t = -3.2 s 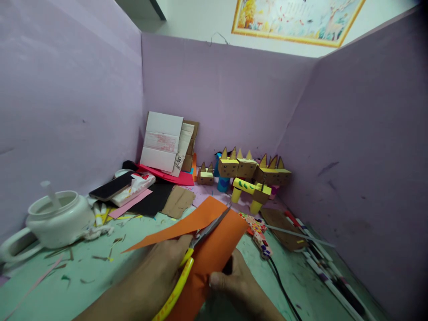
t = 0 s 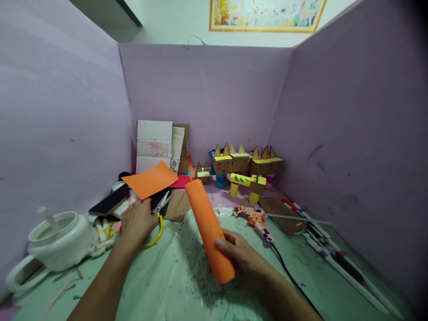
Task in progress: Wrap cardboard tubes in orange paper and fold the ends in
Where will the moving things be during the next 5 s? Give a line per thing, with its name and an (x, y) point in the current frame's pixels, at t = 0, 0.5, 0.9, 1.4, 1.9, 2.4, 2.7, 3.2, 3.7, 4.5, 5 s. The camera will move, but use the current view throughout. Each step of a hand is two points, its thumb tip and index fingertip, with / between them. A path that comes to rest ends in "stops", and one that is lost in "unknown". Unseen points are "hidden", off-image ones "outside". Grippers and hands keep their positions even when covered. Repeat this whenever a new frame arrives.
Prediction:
orange paper-wrapped cardboard tube: (209, 231) (203, 221) (198, 221) (191, 215) (197, 219) (202, 222) (218, 213) (187, 231) (196, 230) (203, 223) (214, 274)
left hand: (162, 214)/(159, 205) (209, 223)/(202, 214) (193, 210)/(190, 208) (183, 208)/(184, 205) (192, 215)/(193, 209) (196, 216)/(197, 211) (205, 225)/(205, 225) (212, 226)/(209, 235) (213, 225)/(213, 217) (171, 198)/(164, 218) (200, 243)/(199, 245)
right hand: (217, 241)/(207, 238) (205, 257)/(208, 229) (211, 252)/(219, 218) (223, 238)/(230, 227) (215, 235)/(217, 226) (225, 230)/(223, 228) (237, 220)/(237, 223) (211, 243)/(210, 254) (220, 237)/(225, 263) (244, 221)/(245, 244) (227, 297)/(207, 262)

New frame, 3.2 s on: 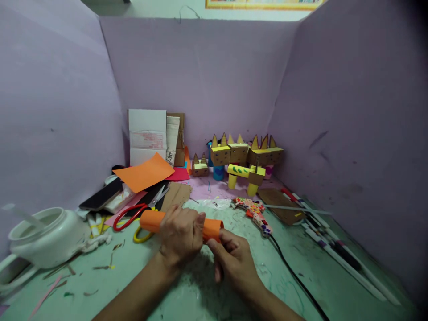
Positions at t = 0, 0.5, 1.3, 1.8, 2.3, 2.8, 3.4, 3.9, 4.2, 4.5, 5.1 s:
orange paper-wrapped cardboard tube: (182, 226) (191, 224) (199, 217) (209, 270) (231, 243) (199, 239) (211, 246) (213, 236) (193, 222) (192, 213) (196, 212)
left hand: (209, 219)/(205, 229) (209, 218)/(209, 210) (164, 192)/(156, 213) (194, 240)/(194, 240) (191, 282)/(208, 210) (188, 230)/(204, 217) (202, 224)/(205, 212) (209, 221)/(209, 212) (183, 204)/(193, 202) (179, 202)/(183, 195) (185, 203)/(184, 194)
right hand: (207, 238)/(206, 249) (217, 232)/(222, 257) (242, 214)/(243, 237) (223, 295)/(204, 257) (226, 280)/(209, 239) (197, 271)/(201, 251) (201, 245)/(197, 237) (210, 234)/(203, 239) (224, 207)/(207, 227) (219, 220)/(213, 220) (221, 236)/(222, 250)

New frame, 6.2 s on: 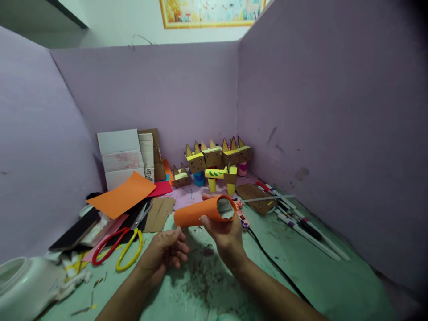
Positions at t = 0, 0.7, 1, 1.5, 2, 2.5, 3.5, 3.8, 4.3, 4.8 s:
orange paper-wrapped cardboard tube: (204, 212) (175, 235) (174, 233) (176, 233) (177, 237) (177, 238) (169, 240) (168, 240) (169, 237) (173, 239)
floral-patterned hot glue gun: (241, 212) (241, 212) (241, 212) (241, 212) (241, 212) (241, 212) (231, 208) (229, 209) (234, 234) (228, 238)
left hand: (183, 227)/(183, 237) (177, 236)/(171, 215) (176, 237)/(171, 221) (175, 233)/(169, 218) (172, 236)/(173, 221) (172, 238)/(175, 222) (173, 234)/(165, 219) (172, 233)/(164, 218) (170, 230)/(164, 219) (172, 233)/(165, 219)
right hand: (203, 216)/(208, 199) (164, 251)/(153, 222) (162, 256)/(168, 210) (200, 217)/(193, 220) (208, 221)/(200, 228) (205, 223)/(198, 230) (229, 215)/(239, 218) (229, 216)/(234, 221) (235, 256)/(233, 261) (227, 260)/(232, 273)

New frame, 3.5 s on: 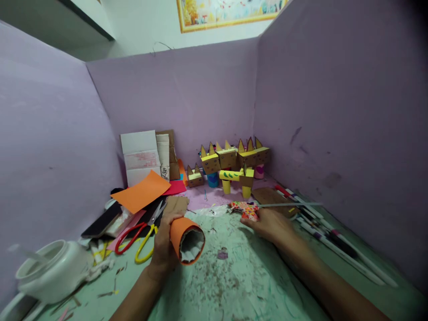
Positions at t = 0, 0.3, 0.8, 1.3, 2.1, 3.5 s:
floral-patterned hot glue gun: (247, 211) (245, 213) (253, 240) (246, 243) (244, 246) (255, 215)
right hand: (245, 219)/(256, 223) (245, 220)/(250, 226) (255, 263)/(252, 268) (245, 267)/(251, 281) (241, 264)/(254, 284) (251, 221)/(253, 230)

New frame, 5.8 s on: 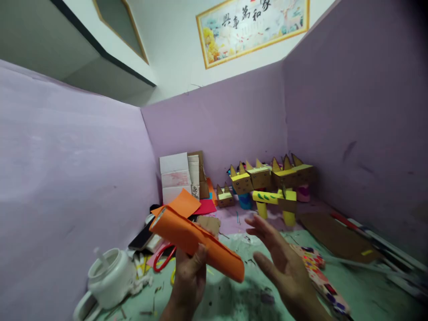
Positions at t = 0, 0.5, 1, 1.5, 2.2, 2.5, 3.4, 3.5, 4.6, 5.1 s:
orange paper-wrapped cardboard tube: (196, 243) (244, 284) (260, 288) (258, 292) (258, 286) (259, 283) (247, 273) (248, 275) (267, 243) (272, 242)
scissors with red and yellow handles: (167, 252) (167, 252) (167, 252) (167, 252) (167, 252) (167, 252) (167, 252) (167, 252) (180, 250) (177, 252)
left hand: (203, 243)/(202, 230) (245, 304)/(265, 292) (262, 310)/(278, 311) (271, 305)/(275, 311) (286, 320)/(273, 301) outside/(269, 304) (264, 302)/(261, 298) (265, 305)/(261, 303) (188, 250)/(183, 248) (177, 262)/(175, 249)
right hand: (253, 251)/(253, 217) (260, 261)/(230, 243) (262, 250)/(243, 225) (265, 236)/(249, 230) (248, 245)/(252, 245) (249, 244)/(252, 244) (264, 236)/(240, 239) (258, 232)/(239, 237) (274, 220)/(258, 231) (277, 220)/(264, 226)

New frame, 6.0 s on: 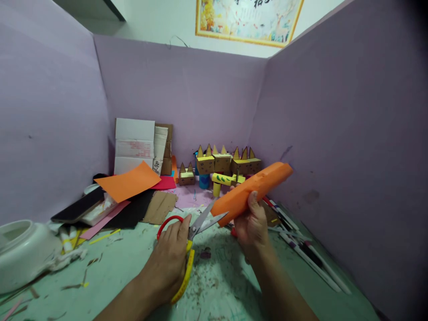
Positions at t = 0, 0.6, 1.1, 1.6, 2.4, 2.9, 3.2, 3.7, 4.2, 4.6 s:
orange paper-wrapped cardboard tube: (251, 193) (244, 195) (242, 196) (240, 197) (238, 197) (234, 200) (232, 201) (229, 203) stops
right hand: (254, 190)/(248, 185) (244, 193)/(241, 189) (246, 192)/(240, 189) (244, 194)/(239, 188) (240, 196)/(235, 190) (237, 198)/(234, 191) (236, 199)/(232, 194) (231, 203)/(227, 197) (238, 201)/(228, 197) (236, 202)/(228, 197)

